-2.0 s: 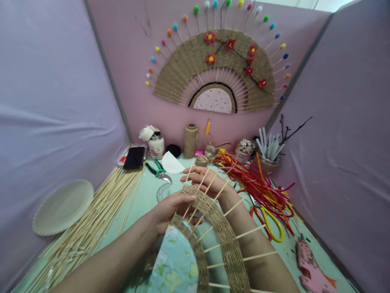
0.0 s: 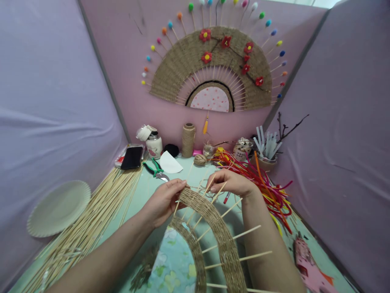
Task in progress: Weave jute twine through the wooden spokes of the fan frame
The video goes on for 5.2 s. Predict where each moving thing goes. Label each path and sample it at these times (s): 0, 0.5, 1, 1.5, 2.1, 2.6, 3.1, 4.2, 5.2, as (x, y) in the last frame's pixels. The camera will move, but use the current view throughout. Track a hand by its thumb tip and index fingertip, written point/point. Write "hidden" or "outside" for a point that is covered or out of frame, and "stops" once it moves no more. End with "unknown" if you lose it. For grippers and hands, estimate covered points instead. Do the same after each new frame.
woven fan frame with wooden spokes and blue floral center: (199, 259) (191, 261) (191, 263) (188, 261) (180, 261) (175, 264) (174, 264) (176, 241) (177, 251)
strand of jute twine: (204, 190) (207, 179) (209, 177) (206, 181) (197, 195) (199, 196) (208, 185) (195, 188) (205, 181)
left hand: (188, 182)/(186, 188) (186, 182)/(191, 182) (187, 187)/(191, 185) (181, 176)/(192, 179) (176, 180)/(180, 176) (175, 189)/(177, 174) (173, 191)/(174, 174) (145, 166)/(143, 155) (139, 160)/(143, 160)
right hand: (210, 192)/(208, 191) (211, 173)/(213, 177) (212, 170)/(215, 174) (210, 175)/(208, 178) (203, 207)/(203, 207) (203, 203)/(200, 204) (214, 182)/(215, 182) (195, 184)/(192, 186) (210, 179)/(210, 177)

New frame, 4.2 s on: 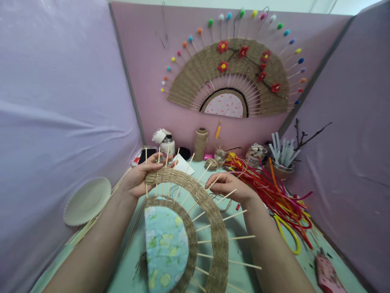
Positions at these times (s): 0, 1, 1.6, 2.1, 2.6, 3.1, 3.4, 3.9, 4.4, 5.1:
woven fan frame with wooden spokes and blue floral center: (192, 240) (194, 249) (193, 245) (186, 238) (188, 247) (193, 273) (194, 268) (201, 219) (194, 225) (189, 218)
strand of jute twine: (210, 190) (219, 184) (218, 184) (204, 194) (200, 199) (197, 213) (201, 201) (224, 184) (219, 192) (226, 183)
left hand: (164, 167)/(162, 156) (159, 161)/(163, 161) (157, 159)/(157, 159) (150, 156)/(150, 156) (157, 177)/(162, 177) (158, 248)/(168, 237) (163, 258)/(167, 238) (178, 194)/(178, 192) (173, 200)/(173, 198) (168, 196)/(167, 194)
right hand: (210, 187)/(207, 188) (225, 182)/(224, 181) (224, 182)/(221, 183) (201, 199)/(196, 197) (203, 202)/(198, 203) (203, 208)/(198, 210) (207, 200)/(203, 202) (222, 183)/(216, 183) (218, 190)/(211, 191) (230, 175)/(229, 179)

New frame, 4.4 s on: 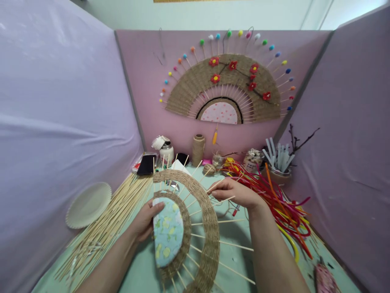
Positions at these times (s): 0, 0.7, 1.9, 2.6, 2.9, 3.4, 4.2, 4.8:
woven fan frame with wooden spokes and blue floral center: (187, 230) (183, 223) (179, 208) (181, 206) (178, 198) (179, 196) (196, 157) (183, 146)
strand of jute twine: (211, 197) (219, 188) (215, 198) (217, 192) (221, 188) (224, 186) (244, 165) (209, 192)
left hand: (168, 204)/(168, 203) (163, 200)/(163, 199) (156, 194)/(158, 192) (156, 193)/(158, 191) (153, 191)/(153, 188) (152, 190)/(153, 188) (171, 159)/(174, 157) (162, 156)/(163, 151)
right hand: (210, 195)/(205, 196) (221, 180)/(222, 184) (224, 170)/(204, 185) (224, 171)/(212, 183) (219, 171)/(220, 180) (222, 169)/(220, 176) (244, 160)/(238, 158) (206, 178)/(209, 162)

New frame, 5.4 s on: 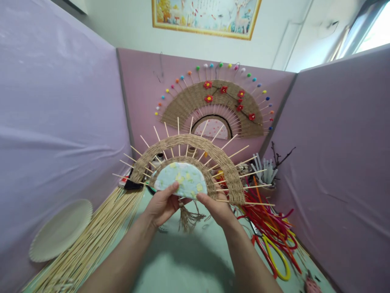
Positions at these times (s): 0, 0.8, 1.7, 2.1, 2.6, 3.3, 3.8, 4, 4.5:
woven fan frame with wooden spokes and blue floral center: (183, 160) (180, 166) (138, 150) (130, 148) (176, 168) (178, 168) (175, 168) (175, 167) (173, 164)
strand of jute twine: (215, 210) (230, 212) (237, 190) (247, 190) (227, 192) (223, 189) (232, 189) stops
left hand: (180, 182)/(181, 172) (167, 183)/(168, 179) (126, 166)/(132, 163) (115, 163)/(122, 162) (159, 183)/(162, 177) (164, 184)/(165, 180) (161, 181)/(162, 178) (163, 181)/(163, 176) (159, 178)/(160, 174)
right hand: (198, 192)/(201, 175) (220, 186)/(217, 168) (240, 190)/(238, 196) (260, 192)/(258, 195) (226, 188)/(221, 172) (222, 181)/(217, 177) (237, 180)/(233, 179) (237, 181)/(232, 178) (235, 180)/(229, 176)

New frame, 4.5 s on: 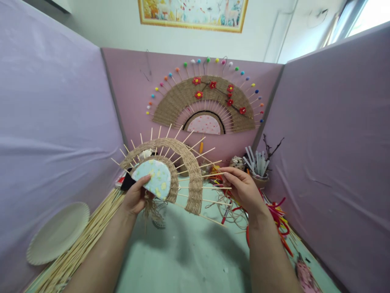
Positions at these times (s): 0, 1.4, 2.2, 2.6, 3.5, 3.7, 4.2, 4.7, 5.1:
woven fan frame with wooden spokes and blue floral center: (166, 162) (159, 158) (158, 153) (155, 152) (152, 151) (151, 150) (155, 153) (154, 154) (153, 156)
strand of jute twine: (222, 182) (225, 194) (218, 200) (219, 200) (212, 202) (206, 200) (215, 193) (215, 192) (223, 188)
left hand: (152, 177)/(153, 172) (153, 174)/(153, 170) (150, 171)/(150, 168) (148, 170)/(148, 167) (146, 169)/(145, 165) (144, 169)/(144, 164) (148, 170)/(148, 167) stops
right hand: (224, 173)/(219, 170) (223, 178)/(220, 179) (207, 185)/(202, 182) (211, 184)/(206, 178) (208, 191)/(204, 193) (202, 192)/(199, 194) (209, 179)/(213, 186) (214, 177)/(216, 184) (227, 177)/(232, 175)

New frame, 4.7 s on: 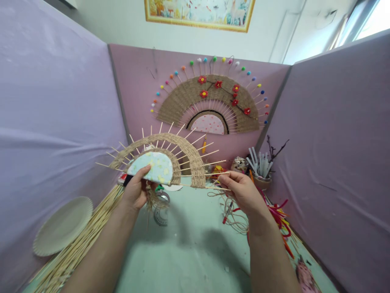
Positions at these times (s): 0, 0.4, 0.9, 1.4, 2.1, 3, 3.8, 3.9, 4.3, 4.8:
woven fan frame with wooden spokes and blue floral center: (158, 151) (158, 153) (161, 155) (162, 155) (170, 156) (166, 156) (161, 155) stops
strand of jute twine: (219, 190) (227, 187) (228, 189) (228, 190) (225, 198) (219, 193) (217, 193) (217, 193) (218, 194) (217, 197)
left hand: (151, 167)/(150, 164) (151, 168)/(150, 164) (153, 170)/(151, 167) (154, 170)/(153, 167) (162, 171)/(165, 166) (159, 169)/(160, 166) (157, 169)/(156, 163) (158, 169)/(155, 163) (159, 169)/(157, 164) (160, 170)/(158, 165)
right hand: (219, 176)/(220, 183) (232, 176)/(236, 174) (233, 178)/(234, 175) (230, 177)/(234, 177) (210, 176)/(209, 179) (220, 168)/(217, 167) (212, 169)/(211, 172) (212, 169)/(212, 172) (211, 169)/(210, 175) (209, 172)/(209, 177)

